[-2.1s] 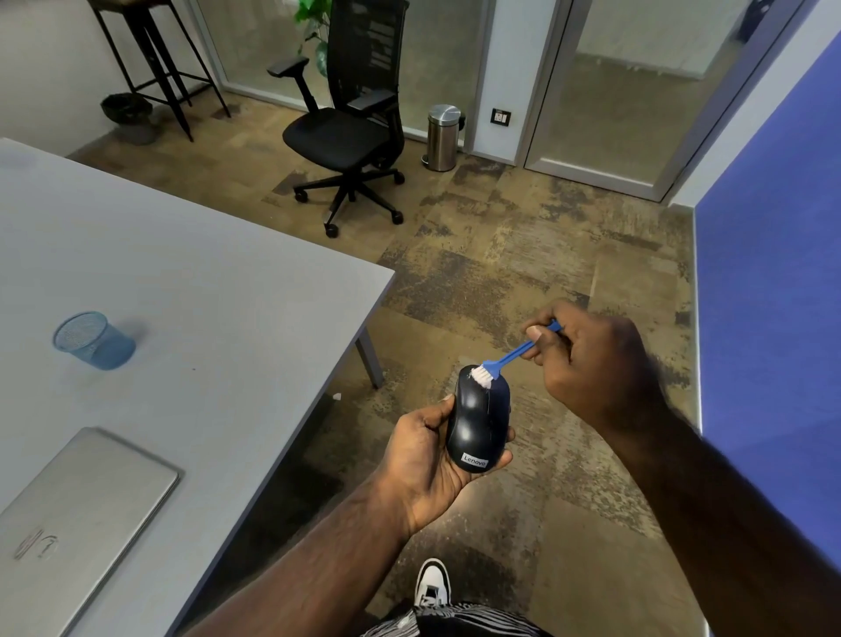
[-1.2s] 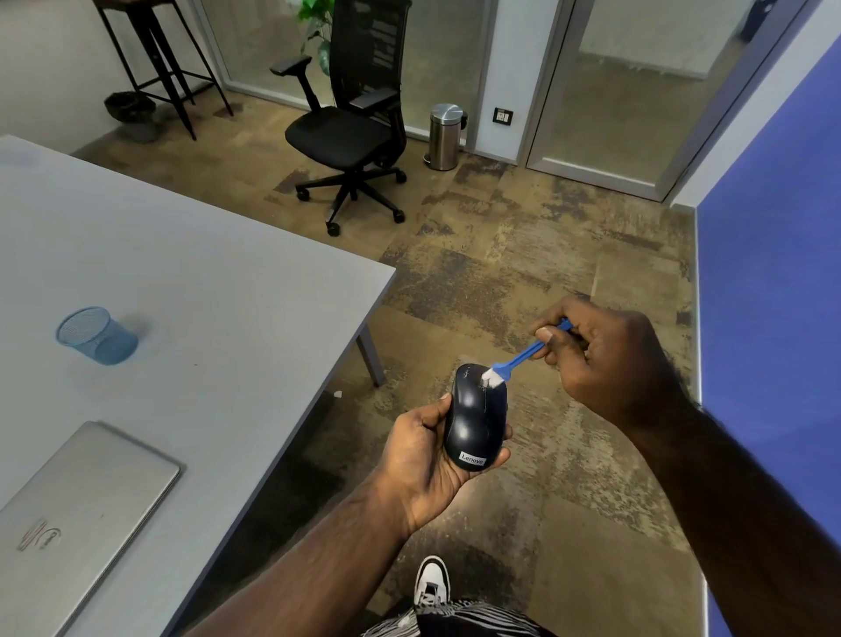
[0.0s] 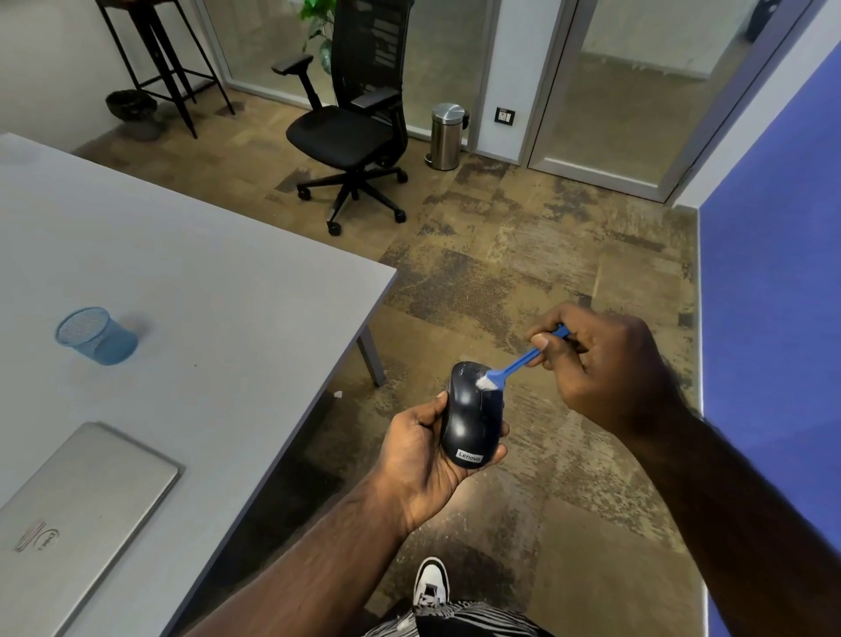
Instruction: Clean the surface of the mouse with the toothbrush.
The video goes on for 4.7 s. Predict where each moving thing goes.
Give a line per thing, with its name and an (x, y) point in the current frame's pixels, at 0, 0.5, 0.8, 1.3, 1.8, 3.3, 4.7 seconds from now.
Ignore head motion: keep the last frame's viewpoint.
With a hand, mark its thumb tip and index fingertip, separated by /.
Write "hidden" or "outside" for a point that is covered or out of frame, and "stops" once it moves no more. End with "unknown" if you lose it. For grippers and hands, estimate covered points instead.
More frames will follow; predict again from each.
right hand: (543, 333)/(529, 334) (547, 333)/(535, 334) (553, 332)/(540, 331) (543, 345)/(527, 345) (553, 350)/(536, 347) (542, 341)/(529, 340) (558, 346)/(542, 343)

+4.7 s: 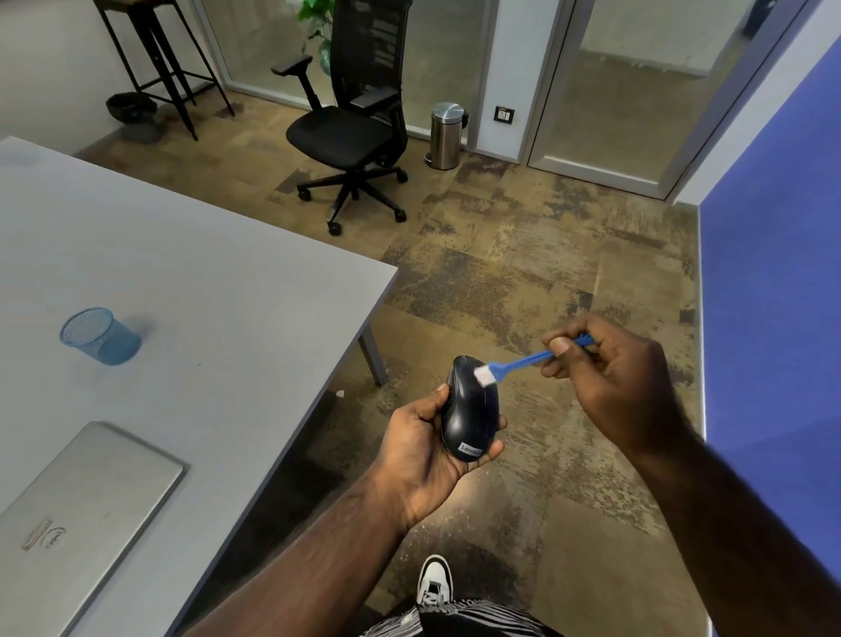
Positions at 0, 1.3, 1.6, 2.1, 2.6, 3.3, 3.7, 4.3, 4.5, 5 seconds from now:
black computer mouse: (470, 408) (468, 411) (471, 413) (471, 413) (464, 409) (458, 410) (455, 410) (454, 407) (451, 406) (447, 403)
blue toothbrush with white bristles: (534, 359) (502, 374) (507, 351) (514, 335) (517, 338) (517, 368) (515, 356) (514, 395) (530, 354) (512, 385)
left hand: (451, 391)/(488, 389) (458, 388)/(483, 381) (463, 393)/(484, 380) (463, 396)/(484, 375) (452, 384)/(495, 380) (450, 381)/(484, 386) (446, 381)/(479, 386) (438, 377)/(469, 379) (435, 380)/(470, 385) (431, 380)/(464, 382)
right hand: (559, 339)/(544, 336) (521, 340)/(510, 342) (525, 328)/(515, 328) (535, 312)/(523, 313) (541, 315)/(529, 313) (540, 350)/(527, 354) (537, 341)/(525, 345) (538, 366)/(523, 368) (556, 341)/(542, 337) (538, 364)/(525, 364)

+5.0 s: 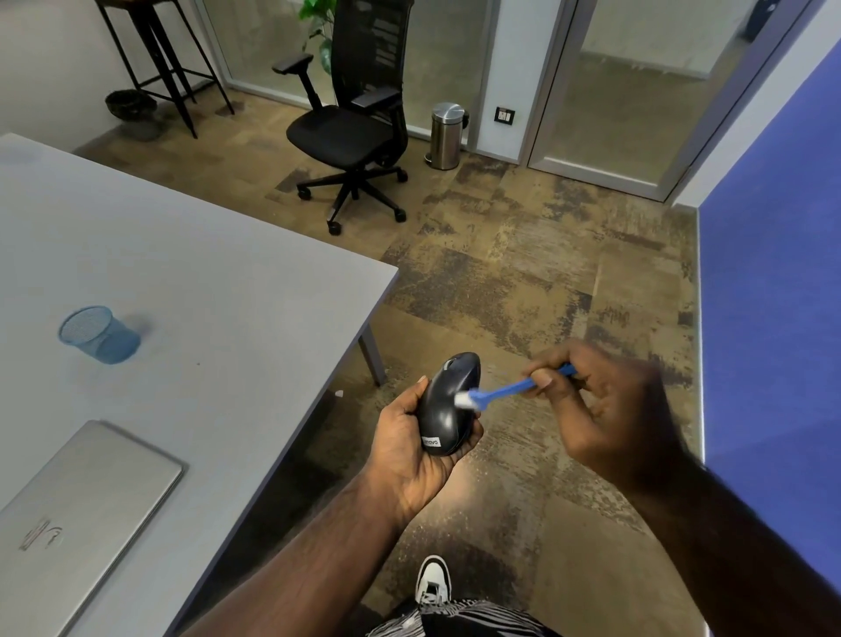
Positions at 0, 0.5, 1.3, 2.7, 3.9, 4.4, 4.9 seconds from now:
black computer mouse: (449, 405) (448, 401) (449, 397) (465, 411) (424, 390) (293, 396) (134, 397)
blue toothbrush with white bristles: (515, 387) (494, 417) (511, 403) (489, 348) (465, 319) (407, 303) (205, 336)
left hand: (433, 382)/(466, 384) (428, 378)/(469, 377) (422, 378)/(461, 373) (450, 384)/(468, 361) (397, 367)/(442, 356) (272, 378)/(309, 357) (113, 398)/(128, 380)
right hand: (542, 367)/(528, 366) (518, 389)/(505, 389) (537, 381)/(523, 380) (510, 326)/(496, 325) (487, 300)/(472, 301) (424, 296)/(422, 295) (224, 353)/(209, 357)

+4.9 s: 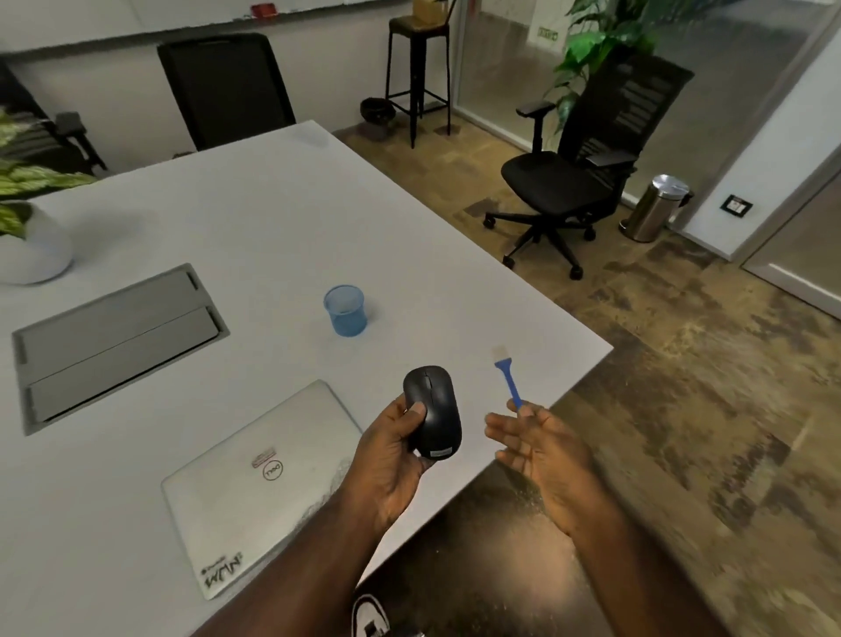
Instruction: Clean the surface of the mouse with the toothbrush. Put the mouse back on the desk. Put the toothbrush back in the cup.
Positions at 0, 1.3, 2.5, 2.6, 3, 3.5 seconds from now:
black computer mouse: (432, 412) (410, 367) stops
blue toothbrush with white bristles: (511, 385) (421, 342) (394, 301) (386, 291) (347, 285) (328, 303)
left hand: (427, 411)/(430, 394) (407, 370)/(404, 367) (315, 405)/(297, 395) (302, 420)/(286, 411) (300, 434)/(283, 423) (267, 437)/(256, 430)
right hand: (520, 408)/(503, 404) (430, 351)/(426, 355) (403, 302)/(401, 302) (391, 290)/(389, 291) (352, 278)/(350, 278) (333, 290)/(335, 282)

